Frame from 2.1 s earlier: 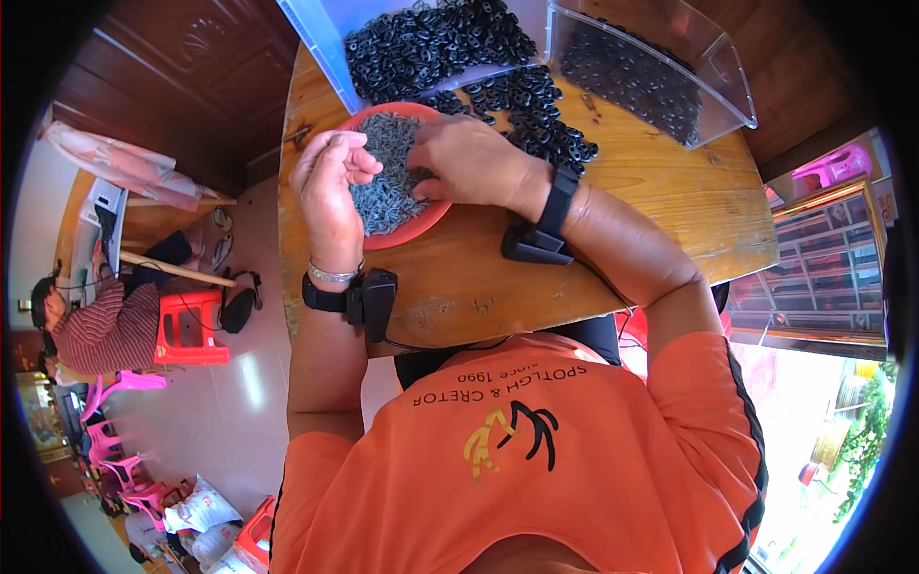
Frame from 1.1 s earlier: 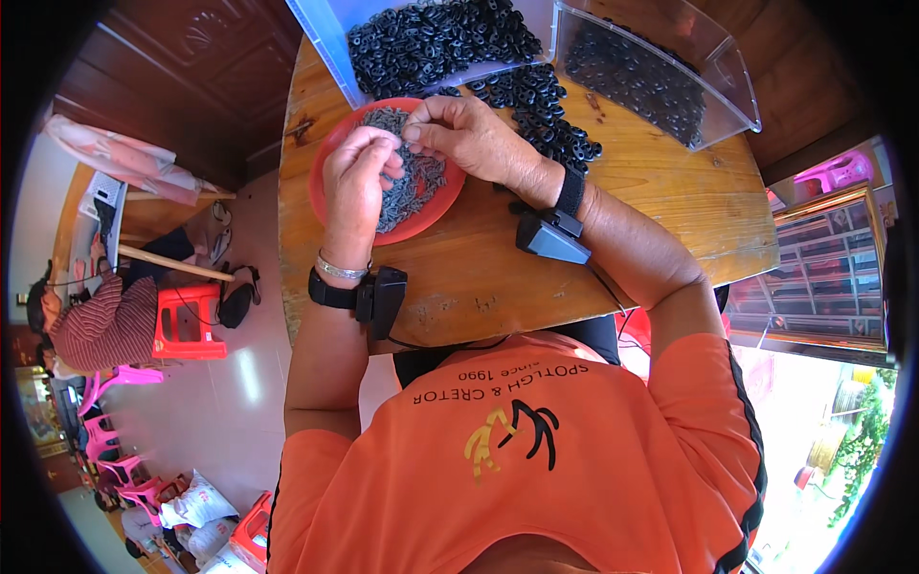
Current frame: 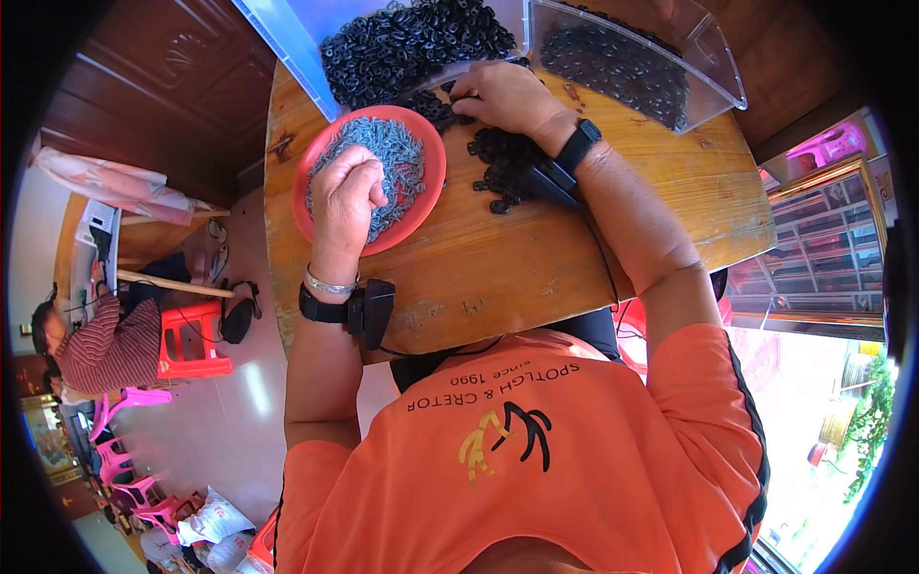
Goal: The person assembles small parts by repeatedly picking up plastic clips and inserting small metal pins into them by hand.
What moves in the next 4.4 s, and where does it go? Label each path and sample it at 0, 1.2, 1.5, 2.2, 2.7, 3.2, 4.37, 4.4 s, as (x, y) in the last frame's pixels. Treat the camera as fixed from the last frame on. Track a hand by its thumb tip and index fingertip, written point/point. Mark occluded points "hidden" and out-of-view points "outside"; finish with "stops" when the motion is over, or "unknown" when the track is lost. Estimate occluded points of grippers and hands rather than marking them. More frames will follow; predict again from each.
black plastic clip: hidden (434, 107) (396, 154) (363, 152) (379, 158) stops
left hand: (372, 162)/(379, 182) (358, 146)/(371, 158) (402, 162)/(416, 171) (364, 154)/(375, 171) (380, 165)/(379, 174) (378, 161)/(383, 180) (385, 162)/(396, 169) (386, 162)/(397, 170)
right hand: (462, 104)/(464, 94) (440, 111)/(433, 106) (405, 154)/(397, 148) (425, 175)/(429, 167) (423, 179)/(425, 172) (404, 132)/(394, 133) (389, 148)/(383, 151) (389, 148)/(383, 151)

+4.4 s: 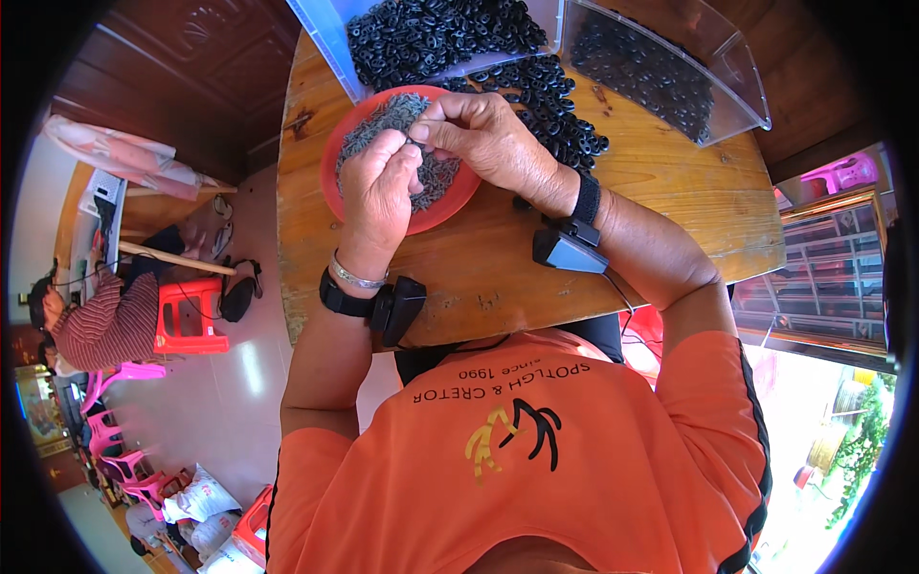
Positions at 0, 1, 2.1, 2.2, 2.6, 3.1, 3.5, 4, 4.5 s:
left hand: (411, 147)/(421, 156) (402, 150)/(408, 167) (403, 148)/(422, 162) (400, 147)/(420, 159) (387, 143)/(408, 155) (382, 139)/(399, 154) (407, 145)/(412, 153) stops
right hand: (416, 133)/(409, 136) (507, 105)/(510, 98) (432, 128)/(414, 117) (429, 132)/(412, 119) (431, 135)/(421, 127) (433, 131)/(423, 124) (436, 119)/(427, 111) stops

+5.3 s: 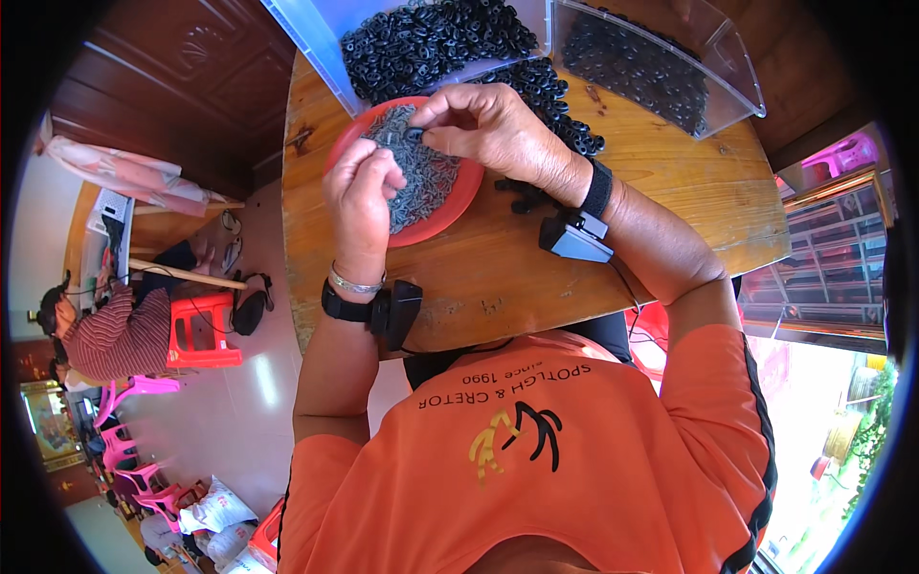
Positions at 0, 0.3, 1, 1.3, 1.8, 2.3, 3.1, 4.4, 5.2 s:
black plastic clip: (392, 150) (388, 148) (389, 151) (385, 147) hidden hidden (406, 148) (404, 148) (418, 157)
black plastic ring clip: (415, 133) (410, 147) (409, 153) (406, 143) (424, 131) (424, 133) (410, 143) (407, 146) (422, 157)
left hand: (386, 152)/(399, 158) (381, 154)/(400, 150) (379, 160)/(398, 157) (371, 155)/(393, 151) (406, 158)/(417, 162) (413, 157)/(415, 172) (406, 157)/(418, 160) (397, 156)/(412, 157) (406, 151)/(426, 161)
right hand: (427, 141)/(413, 127) (427, 153)/(414, 135) (419, 159)/(407, 141) (415, 148)/(406, 134) (436, 131)/(415, 121) (436, 135)/(416, 127) (423, 168)/(400, 139) (419, 159)/(403, 139) (426, 177)/(412, 153)

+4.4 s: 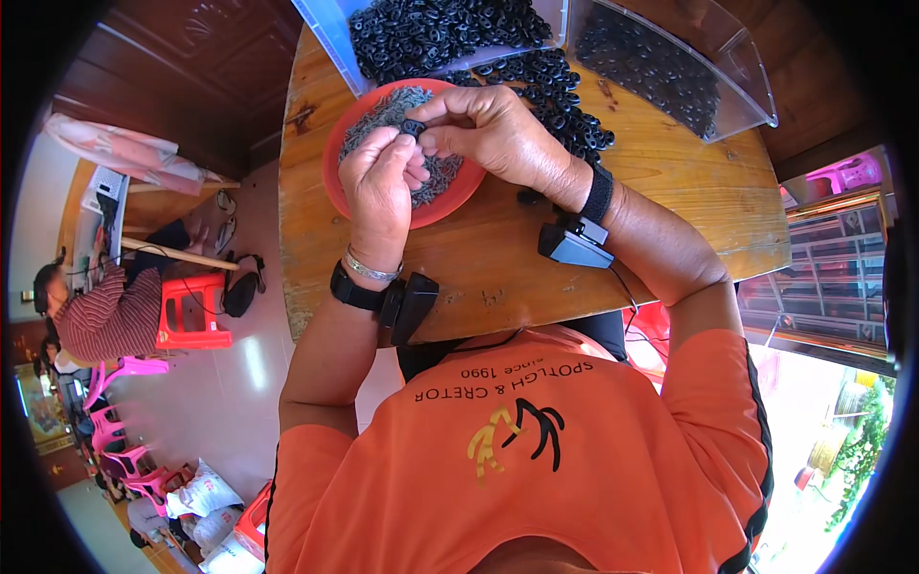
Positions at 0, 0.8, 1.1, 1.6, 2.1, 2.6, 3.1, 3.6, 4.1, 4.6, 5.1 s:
black plastic ring clip: (414, 128) (429, 141) (426, 140) hidden hidden hidden hidden hidden hidden hidden hidden
left hand: (403, 138)/(418, 140) (413, 134)/(432, 145) (410, 135)/(432, 144) (388, 129)/(414, 133) (376, 128)/(397, 130) (382, 128)/(403, 129) (416, 143)/(430, 149) (459, 191)/(451, 165) (427, 178)/(422, 161) (446, 195)/(448, 180) (463, 182)/(451, 172)
right hand: (426, 142)/(410, 121) (432, 162)/(419, 136) (434, 158)/(424, 137) (533, 14)/outside (597, 123)/outside (545, 151)/(525, 46) (525, 176)/(496, 87) (503, 132)/(489, 117) (465, 170)/(460, 146) (519, 122)/(517, 113) (471, 81)/(462, 69)

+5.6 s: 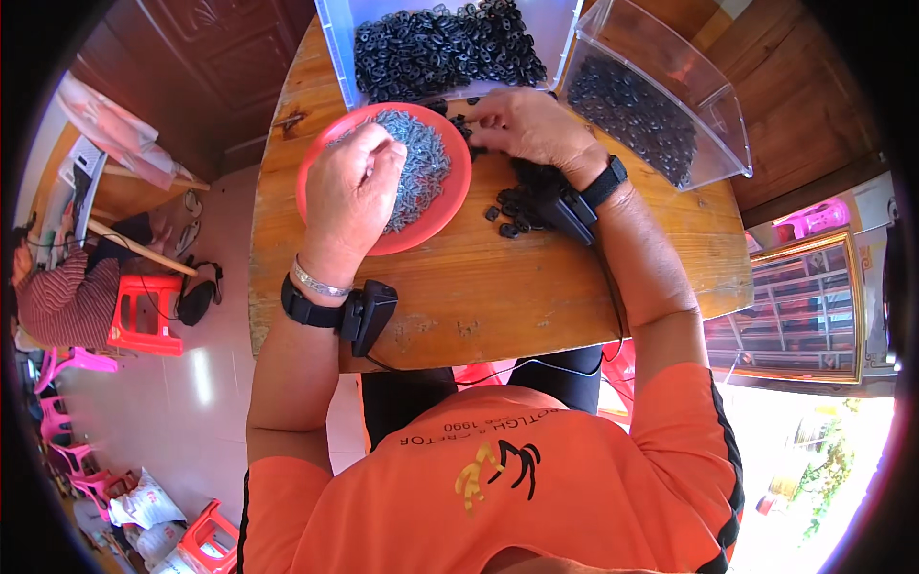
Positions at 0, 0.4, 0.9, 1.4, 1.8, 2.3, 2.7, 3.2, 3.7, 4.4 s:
black plastic clip: hidden hidden hidden hidden hidden hidden hidden hidden (422, 142) (452, 128)
left hand: (399, 149)/(393, 156) (403, 150)/(399, 160) (400, 149)/(396, 158) (400, 150)/(391, 163) (400, 150)/(395, 161) (401, 151)/(397, 164) (405, 153)/(401, 163) (406, 154)/(401, 164) (425, 152)/(420, 158) (459, 184)/(442, 189)
right hand: (482, 132)/(479, 122) (492, 140)/(483, 124) (470, 129)/(465, 120) (492, 110)/(490, 104) (485, 126)/(478, 119) (528, 89)/(525, 80) (501, 120)/(497, 110) (494, 113)/(497, 104) (436, 144)/(427, 144) (458, 119)/(456, 126)

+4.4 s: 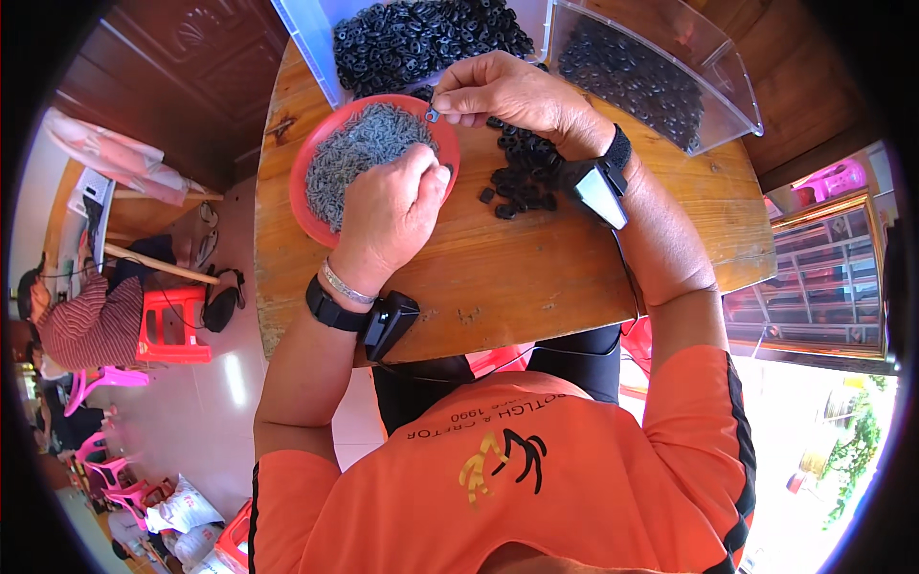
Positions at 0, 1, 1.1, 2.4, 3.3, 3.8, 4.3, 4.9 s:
black plastic clip: (432, 115) (383, 135) (382, 136) (339, 123) (372, 132) (386, 137) (376, 134) (377, 138)
small metal pin: hidden hidden hidden hidden (396, 123) (389, 137) (382, 138) (391, 114)
left hand: (444, 171)/(428, 178) (380, 135)/(389, 147) (381, 136)/(389, 148) (338, 128)/(351, 145) (370, 138)/(379, 151) (376, 138)/(388, 149) (356, 134)/(368, 139) (374, 146)/(371, 152)
right hand: (436, 105)/(437, 112) (400, 134)/(399, 133) (400, 133)/(399, 132) (413, 165)/(409, 154) (402, 119)/(395, 123) (392, 143)/(384, 134) (390, 145)/(383, 134) (401, 124)/(395, 112)

